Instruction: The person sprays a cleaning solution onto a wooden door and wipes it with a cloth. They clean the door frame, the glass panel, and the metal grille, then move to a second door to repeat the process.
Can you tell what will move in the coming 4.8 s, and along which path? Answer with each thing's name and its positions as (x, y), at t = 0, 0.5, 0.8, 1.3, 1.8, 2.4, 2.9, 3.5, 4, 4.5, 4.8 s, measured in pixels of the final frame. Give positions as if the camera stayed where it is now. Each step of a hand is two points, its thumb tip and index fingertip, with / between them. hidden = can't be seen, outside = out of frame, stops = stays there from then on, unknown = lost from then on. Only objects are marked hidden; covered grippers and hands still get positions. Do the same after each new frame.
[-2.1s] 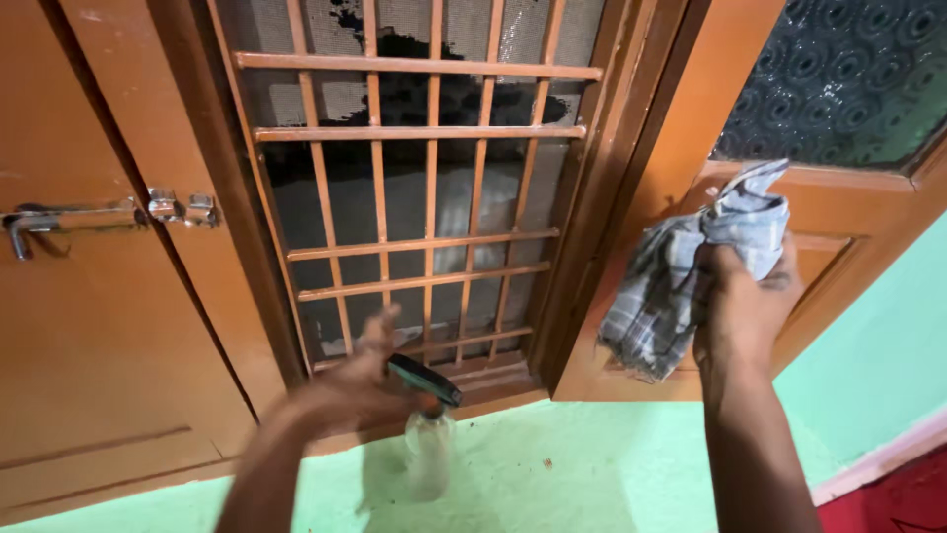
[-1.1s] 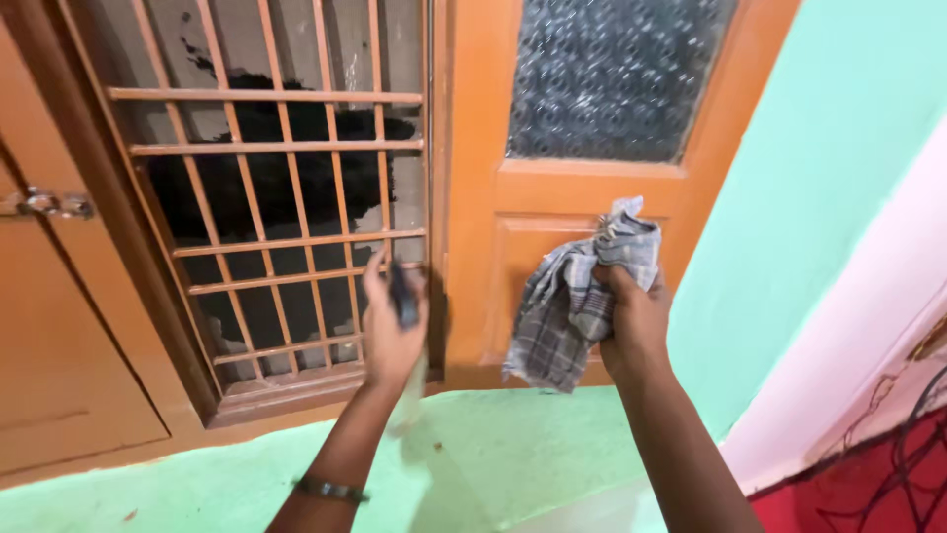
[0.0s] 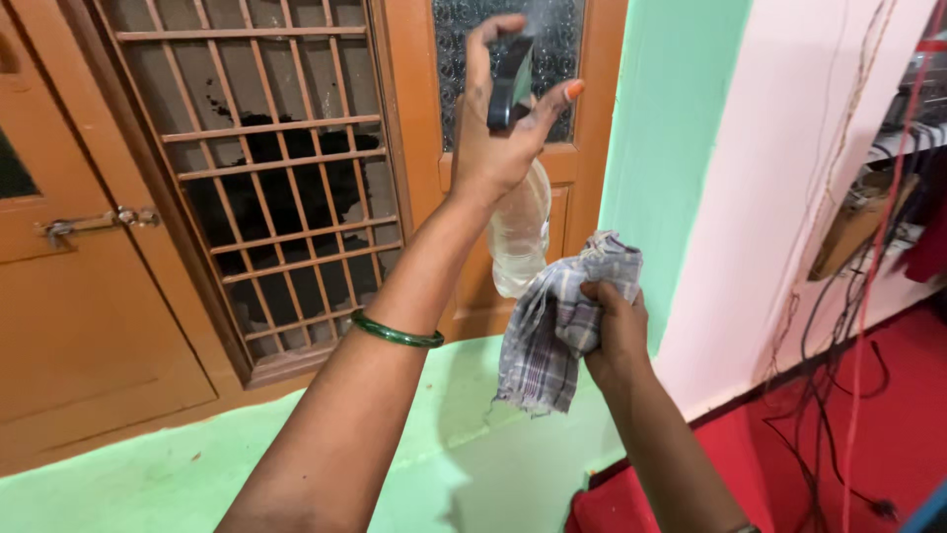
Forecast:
clear spray bottle with dark trigger: (518, 210) (533, 293) (509, 343) (483, 379) (351, 317) (270, 338) (268, 347) (281, 232) stops
grey checked cloth: (559, 323) (572, 322) (561, 305) (542, 307) (475, 259) (414, 197) (402, 216) (415, 195) outside (439, 70) (438, 149)
orange wooden shutter door with patterned glass: (540, 111) (540, 111) (540, 111) (540, 111) (540, 111) (540, 111) (540, 111) (540, 111) (519, 103) (503, 105) (495, 103)
left hand: (582, 91)/(513, 23) (611, 133)/(551, 49) (524, 141)/(471, 88) (487, 200)/(434, 161) (373, 245)/(338, 223) (291, 325)/(263, 298) (282, 338)/(252, 313) (337, 238)/(314, 220) (340, 12)/(338, 1) outside outside
right hand: (590, 287)/(600, 261) (605, 286)/(620, 259) (595, 267)/(609, 239) (564, 263)/(565, 232) (495, 219)/(482, 213) (432, 167)/(429, 159) (417, 182)/(422, 167) (419, 169)/(430, 135) (412, 20)/outside (364, 95)/(365, 35) (386, 173)/(375, 127)

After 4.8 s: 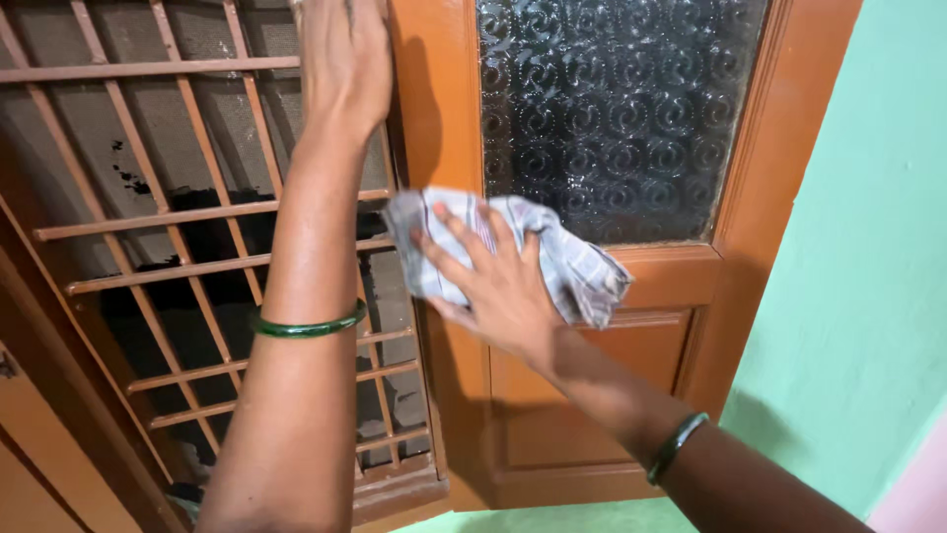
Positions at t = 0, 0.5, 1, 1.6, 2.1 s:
grey checked cloth: (525, 255) (621, 185) (728, 109) (649, 197) (646, 103)
orange wooden shutter door with patterned glass: (607, 155) (621, 168) (610, 173) (593, 173) (584, 177)
left hand: outside/(365, 0) outside outside (372, 28)/(348, 29) (358, 25)/(364, 49)

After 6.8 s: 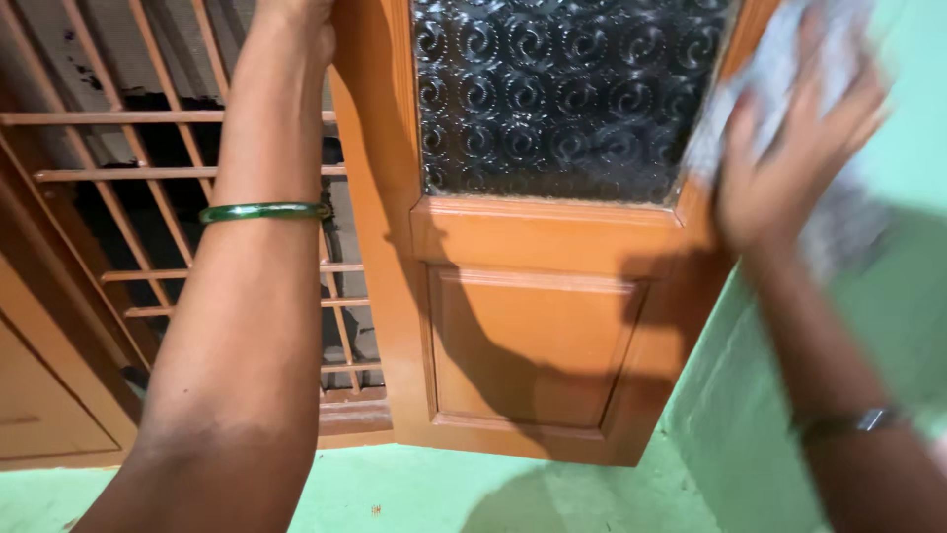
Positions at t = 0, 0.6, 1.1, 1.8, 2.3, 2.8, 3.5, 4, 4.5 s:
grey checked cloth: (799, 133) (685, 73) (594, 25) outside outside outside (677, 123) (689, 128) outside
orange wooden shutter door with patterned glass: hidden (589, 93) (582, 78) outside outside (593, 16) (574, 23) (555, 53) (529, 40)
right hand: (735, 118)/(801, 38) outside (469, 34)/outside outside outside outside outside outside outside

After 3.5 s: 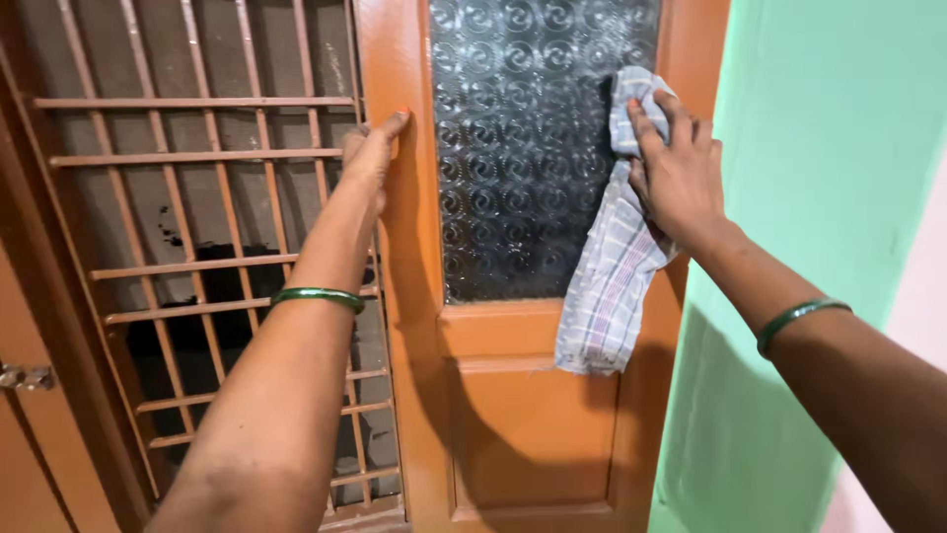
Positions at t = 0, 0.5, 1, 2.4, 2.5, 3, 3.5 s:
grey checked cloth: (618, 244) (627, 246) (648, 175) (720, 48) outside outside outside
orange wooden shutter door with patterned glass: (540, 192) (529, 210) (511, 203) (547, 164) (547, 156) (523, 152) (518, 160)
left hand: (402, 114)/(397, 124) (419, 129)/(380, 134) (403, 132)/(362, 129) (425, 177)/(376, 104) (427, 177)/(376, 105) (412, 199)/(348, 119) (406, 179)/(344, 108)
right hand: (636, 168)/(633, 107) (642, 171)/(641, 110) (680, 77)/(706, 24) outside outside outside outside

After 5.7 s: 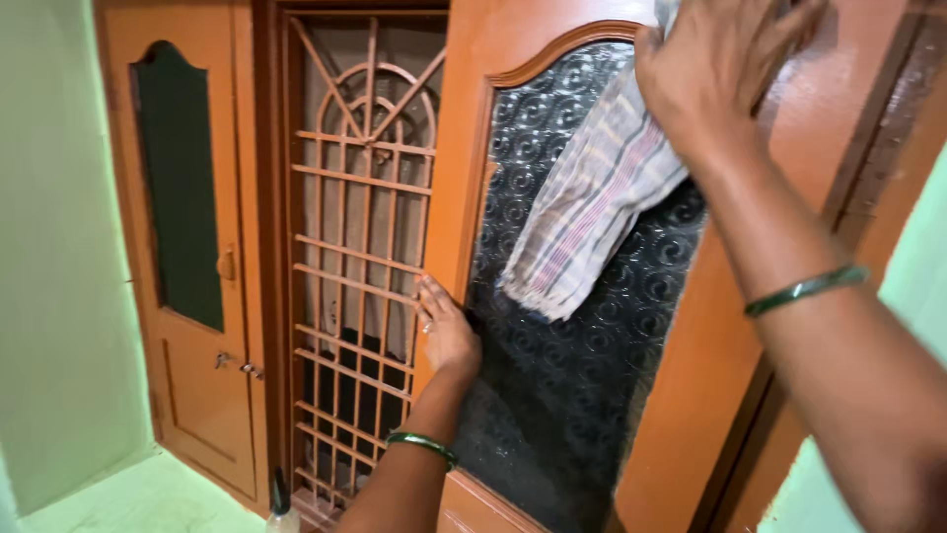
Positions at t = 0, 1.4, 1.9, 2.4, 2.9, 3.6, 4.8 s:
grey checked cloth: (599, 185) (529, 298) (550, 392) (559, 412) (640, 419) (557, 440) (634, 450)
orange wooden shutter door with patterned glass: (570, 341) (577, 332) (577, 355) (570, 360) (584, 359) (606, 370) (605, 348)
left hand: (454, 326)/(426, 278) (466, 324)/(430, 272) (469, 333)/(431, 272) (468, 331)/(435, 275) (644, 335)/(593, 294) (541, 341)/(505, 312) (676, 390)/(663, 335)
right hand: (667, 50)/outside (505, 193)/(527, 180) (533, 311)/(535, 250) (556, 324)/(570, 269) (709, 340)/(711, 282) (748, 359)/(772, 307) (766, 345)/(823, 316)

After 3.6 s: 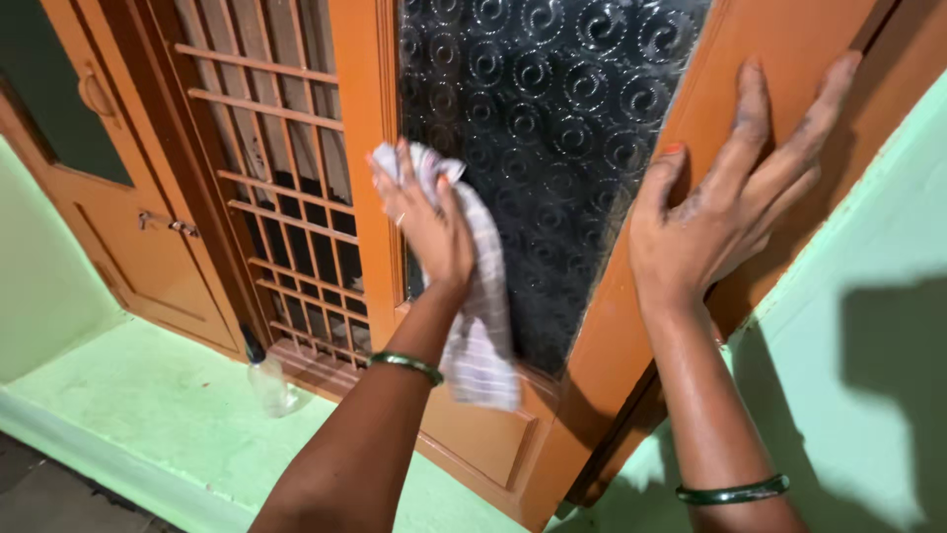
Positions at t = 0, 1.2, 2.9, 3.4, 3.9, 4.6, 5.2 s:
grey checked cloth: (471, 281) (549, 288) (438, 355) (447, 358) (354, 338) (341, 370) (495, 434)
orange wooden shutter door with patterned glass: (518, 200) (516, 171) hidden (493, 256) (493, 256) (493, 256) (530, 279)
left hand: (444, 167)/(400, 131) (605, 216)/(594, 147) (454, 272)/(417, 231) (496, 372)/(509, 347) (392, 326)/(389, 304) (338, 308)/(352, 287) (269, 334)/(253, 300)
right hand: (694, 172)/(741, 94) (721, 151)/(808, 102) unknown

